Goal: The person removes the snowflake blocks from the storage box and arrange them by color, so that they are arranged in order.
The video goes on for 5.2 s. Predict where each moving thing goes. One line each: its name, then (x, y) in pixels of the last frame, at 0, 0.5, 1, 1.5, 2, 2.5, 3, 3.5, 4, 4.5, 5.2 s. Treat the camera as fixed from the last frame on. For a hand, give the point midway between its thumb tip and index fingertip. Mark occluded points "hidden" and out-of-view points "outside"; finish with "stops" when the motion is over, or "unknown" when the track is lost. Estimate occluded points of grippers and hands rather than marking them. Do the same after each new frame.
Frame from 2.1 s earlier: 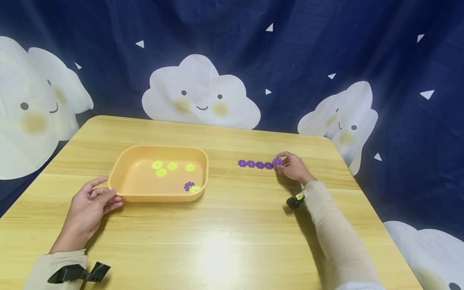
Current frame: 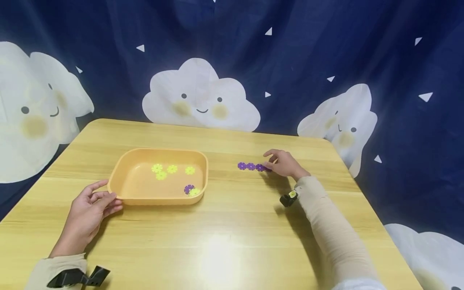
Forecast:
purple snowflake block: (189, 189) (189, 189) (189, 189) (189, 189) (189, 189) (189, 189) (188, 188) (181, 182) (175, 180) stops
right hand: (263, 160) (247, 154) (232, 147) (217, 144) (192, 150) (172, 160) (165, 166) (160, 163) (160, 165) (170, 176) (170, 179)

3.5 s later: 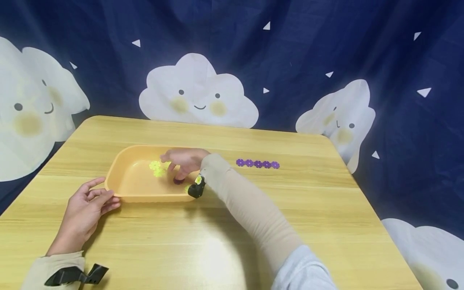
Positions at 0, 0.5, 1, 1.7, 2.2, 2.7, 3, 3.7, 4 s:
purple snowflake block: (179, 180) (173, 178) (172, 177) (170, 175) (172, 172) (170, 163) (173, 156) (194, 143) (207, 139)
right hand: (158, 160) (157, 162) (168, 174) (168, 177) (172, 175) (166, 169) (169, 162) (188, 146) (202, 142)

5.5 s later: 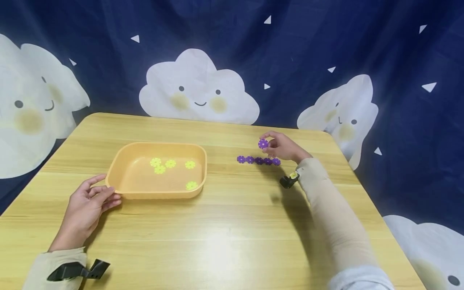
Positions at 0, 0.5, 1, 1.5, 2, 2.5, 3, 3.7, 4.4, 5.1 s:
purple snowflake block: (263, 144) (276, 150) (281, 156) (284, 158) (286, 161) stops
right hand: (261, 145) (274, 152) (279, 158) (283, 159) (285, 162) (284, 163) (284, 163) (274, 153) (250, 147) (216, 144)

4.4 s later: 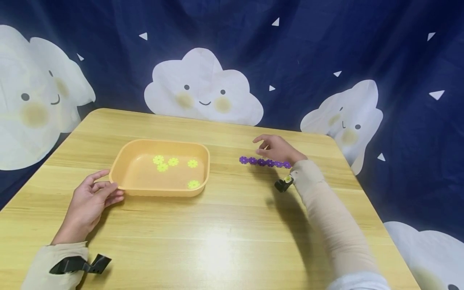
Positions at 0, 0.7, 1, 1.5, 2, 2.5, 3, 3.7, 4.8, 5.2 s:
yellow snowflake block: (193, 164) (193, 164) (193, 164) (193, 164) (193, 164) (193, 164) (180, 166) (177, 167) (177, 169) (176, 164)
right hand: (253, 148) (220, 144) (205, 143) (186, 145) (176, 137) (173, 144) (163, 149) (171, 166) (176, 170) (174, 164)

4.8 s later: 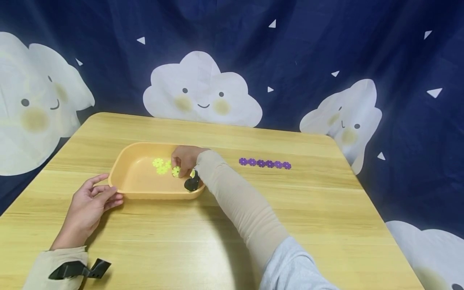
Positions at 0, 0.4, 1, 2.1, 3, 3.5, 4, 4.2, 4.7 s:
yellow snowflake block: (176, 172) (175, 167) (175, 157) (202, 144) (226, 154) (235, 161) (242, 167) (243, 170) (244, 172)
right hand: (175, 173) (173, 167) (170, 160) (198, 146) (223, 155) (233, 162) (240, 167) (241, 170) (242, 174)

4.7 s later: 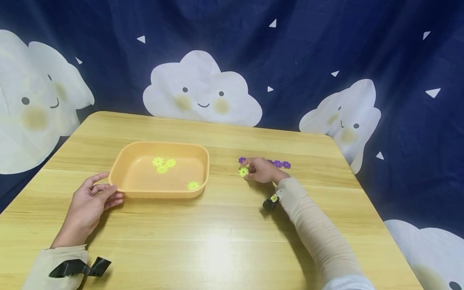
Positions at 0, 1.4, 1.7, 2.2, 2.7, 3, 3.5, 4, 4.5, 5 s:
yellow snowflake block: (171, 163) (171, 163) (171, 163) (171, 163) (171, 163) (171, 163) (171, 163) (171, 166) (174, 170) (178, 173)
right hand: (242, 174) (237, 166) (230, 161) (212, 155) (191, 150) (180, 152) (169, 155) (166, 163) (172, 172) (175, 176)

